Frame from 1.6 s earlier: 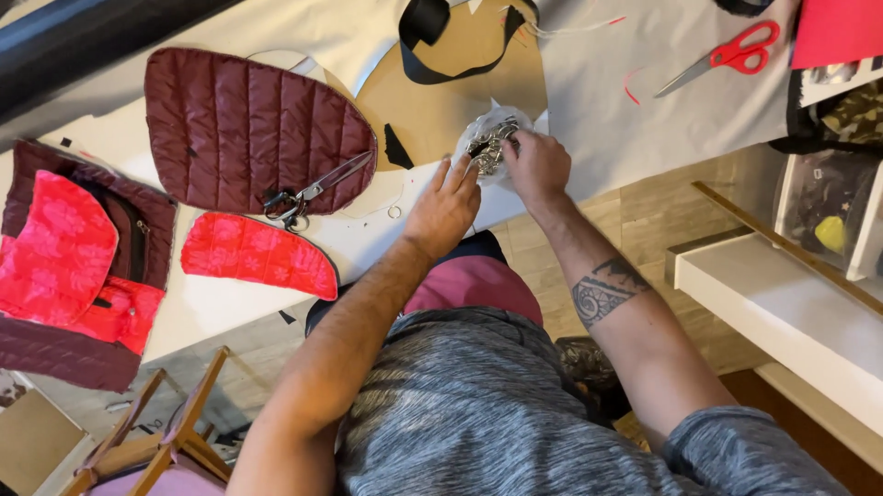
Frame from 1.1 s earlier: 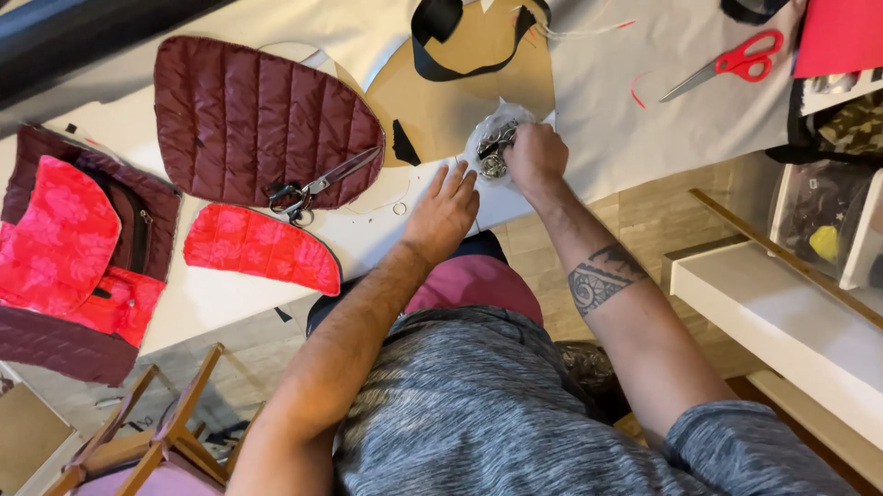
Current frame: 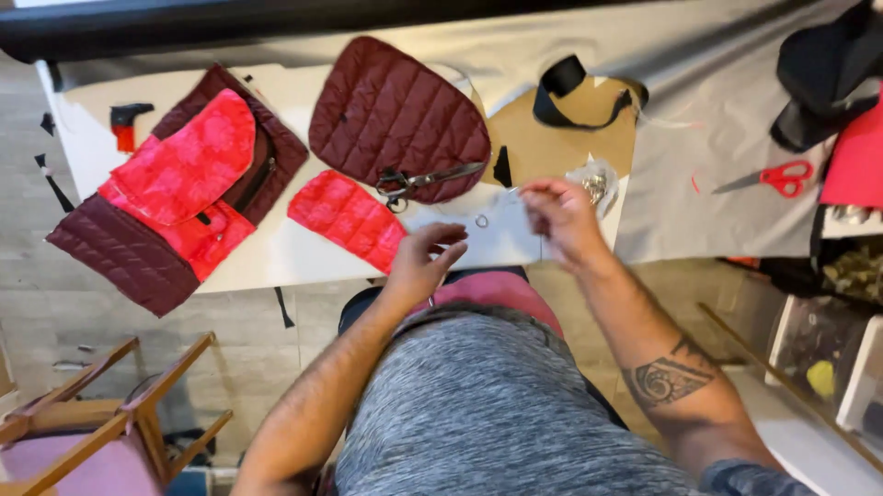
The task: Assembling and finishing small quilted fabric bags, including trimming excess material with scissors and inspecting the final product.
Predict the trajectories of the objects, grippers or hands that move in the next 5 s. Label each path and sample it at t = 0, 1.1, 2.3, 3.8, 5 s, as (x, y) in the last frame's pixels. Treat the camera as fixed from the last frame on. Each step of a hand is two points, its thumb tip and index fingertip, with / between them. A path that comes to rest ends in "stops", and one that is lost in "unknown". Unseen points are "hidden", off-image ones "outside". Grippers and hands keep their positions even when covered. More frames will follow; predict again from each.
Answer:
left hand: (464, 248)/(465, 230) (373, 270)/(365, 258) (374, 272)/(367, 248) (370, 287)/(371, 280) (367, 294)/(369, 290)
right hand: (526, 197)/(522, 190) (421, 237)/(413, 206) (382, 280)/(385, 276) (362, 293)/(368, 293) (388, 287)/(390, 287)

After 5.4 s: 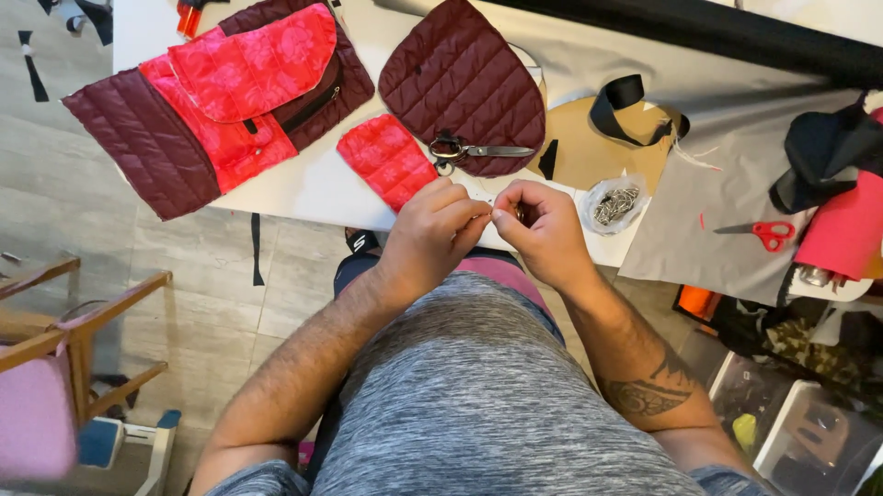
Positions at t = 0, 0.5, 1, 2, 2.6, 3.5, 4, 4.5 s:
small metal ring: (491, 211) (492, 215) (493, 219) (493, 228) (497, 227) (453, 184) (463, 155) (468, 141)
small metal ring: hidden (511, 216) (502, 219) (498, 225) (502, 233) (515, 199) (517, 204) hidden
left hand: (485, 209)/(488, 210) (482, 208)/(481, 212) (485, 212)/(484, 218) (488, 221)/(484, 229) (496, 230)/(484, 241) (453, 188)/(464, 189) (411, 203)/(414, 203) (472, 149)/(471, 133)
right hand: (493, 213)/(493, 213) (522, 219)/(512, 186) (501, 223)/(504, 212) (499, 220)/(499, 215) (503, 216)/(499, 217) (521, 189)/(523, 184) (499, 224)/(497, 217) (527, 230)/(523, 235)

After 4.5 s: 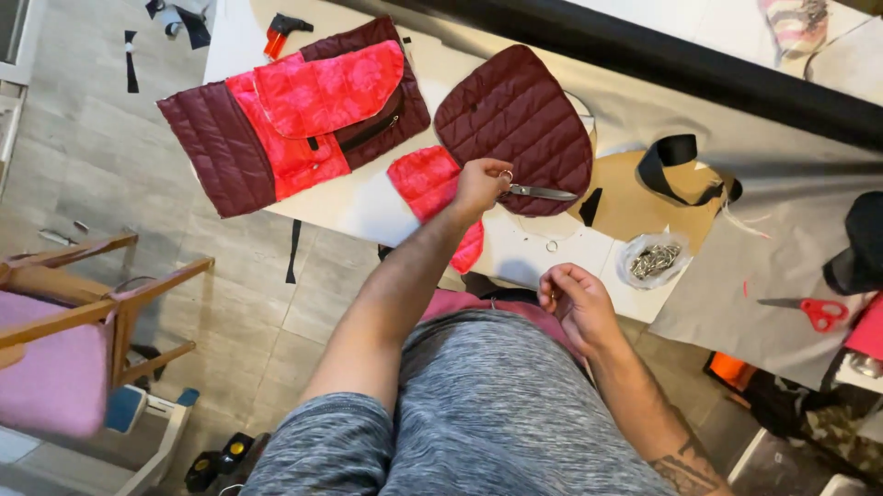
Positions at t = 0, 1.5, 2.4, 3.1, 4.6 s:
small metal ring: (506, 175) (521, 141) stops
large red quilted flap: (331, 90) (407, 55) (509, 104) stops
small black fabric scrap: (590, 208) (590, 208) (482, 205) (236, 495) outside
left hand: (509, 183)/(510, 168) (366, 82)/(383, 41) (452, 256)/(458, 251) outside outside
right hand: (553, 271)/(549, 276) (539, 296)/(535, 301) (489, 213)/(495, 206) (277, 464)/(269, 455) (59, 452)/(68, 456)

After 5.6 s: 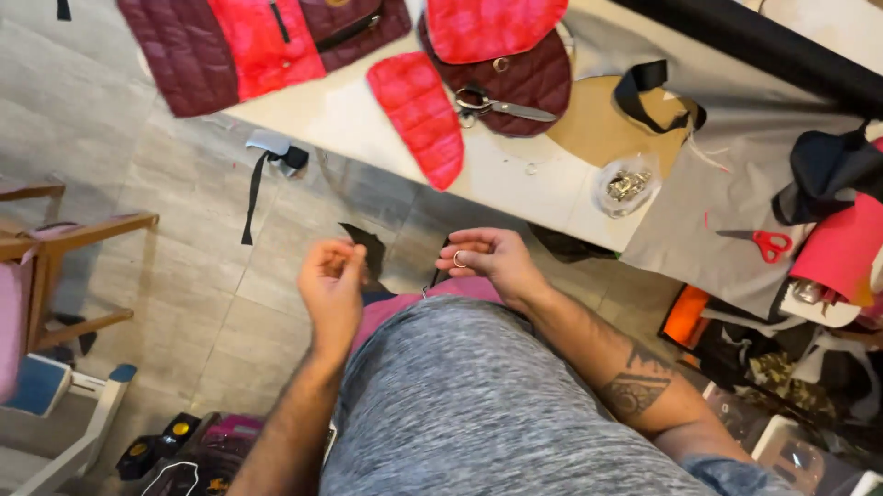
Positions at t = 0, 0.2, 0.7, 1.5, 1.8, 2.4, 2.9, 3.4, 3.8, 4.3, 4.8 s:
small metal ring: (459, 258) (516, 226) (577, 209) (541, 192) (537, 214) (627, 230) (689, 205) stops
small black fabric scrap: (366, 249) (457, 219) (558, 183) (524, 182) (495, 177) (533, 172) (630, 198) (649, 189) (641, 194) (663, 156) (653, 136)
red-handled scissors: (755, 238) (755, 238) (755, 238) (755, 238) (755, 238) (755, 238) (755, 238) (757, 239) (751, 239) (695, 216) (683, 134)
left hand: (358, 245)/(349, 248) (458, 232)/(452, 215) (558, 202)/(551, 174) (519, 185)/(522, 174) (492, 188)/(492, 170) (526, 178)/(528, 140) (629, 191)/(630, 180) (649, 184)/(645, 175) (642, 192)/(637, 180) (656, 141)/(653, 140) (652, 121)/(653, 125)
right hand: (456, 257)/(449, 238) (516, 230)/(513, 224) (579, 215)/(577, 208) (543, 199)/(545, 195) (533, 223)/(534, 220) (622, 235)/(622, 234) (677, 232)/(681, 230) (783, 248)/(798, 231) (784, 252)/(780, 245) (688, 239)/(701, 216) (643, 171)/(662, 128)

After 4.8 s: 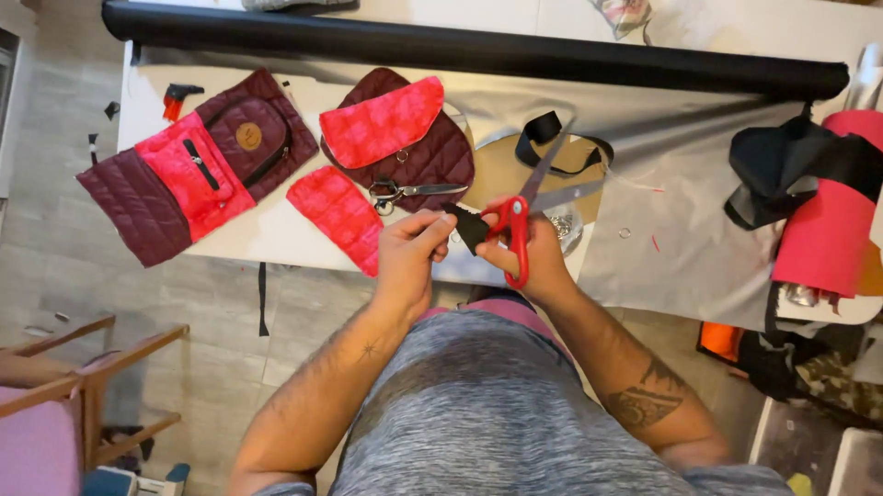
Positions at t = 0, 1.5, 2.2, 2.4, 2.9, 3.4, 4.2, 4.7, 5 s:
small black fabric scrap: (468, 226) (464, 232) (444, 190) (446, 187) (445, 198) (443, 204) stops
red-handled scissors: (521, 205) (523, 222) (492, 236) (472, 252) stops
left hand: (452, 219)/(452, 223) (449, 228)/(453, 233) (438, 202)/(445, 206) (439, 201)/(446, 205) (439, 209)/(445, 215) (435, 212)/(442, 218) (434, 212)/(442, 220) (432, 210)/(439, 216) (431, 207)/(439, 214)
right hand: (474, 255)/(489, 209) (476, 261)/(487, 225) (470, 276)/(464, 249) (459, 292)/(453, 269) (455, 292)/(452, 268) (455, 289)/(453, 269) (456, 295)/(459, 281) stops

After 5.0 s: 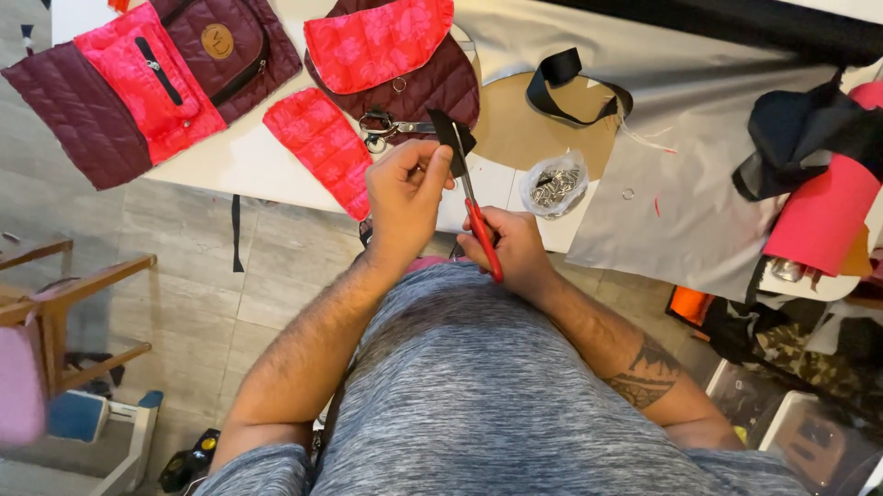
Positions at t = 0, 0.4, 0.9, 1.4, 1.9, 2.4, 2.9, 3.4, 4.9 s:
small black fabric scrap: (451, 141) (457, 143) (451, 143) (452, 143) (457, 149) (452, 154) (451, 158) (454, 167) (467, 179)
red-handled scissors: (469, 201) (469, 196) (470, 197) (467, 195) (467, 190) (467, 195) (464, 197) (464, 196) (515, 169)
left hand: (442, 146)/(450, 155) (447, 145)/(454, 155) (443, 144)/(450, 156) (439, 139)/(449, 149) (445, 141)/(453, 156) (441, 145)/(449, 156) (436, 128)/(441, 145) (439, 138)/(444, 152) (468, 188)/(454, 144)
right hand: (459, 242)/(464, 233) (458, 238)/(458, 222) (458, 235)/(463, 226) (456, 234)/(461, 226) (454, 228)/(453, 213) (454, 228)/(459, 221) (454, 236)/(456, 225) (451, 226)/(454, 218) (467, 210)/(481, 169)

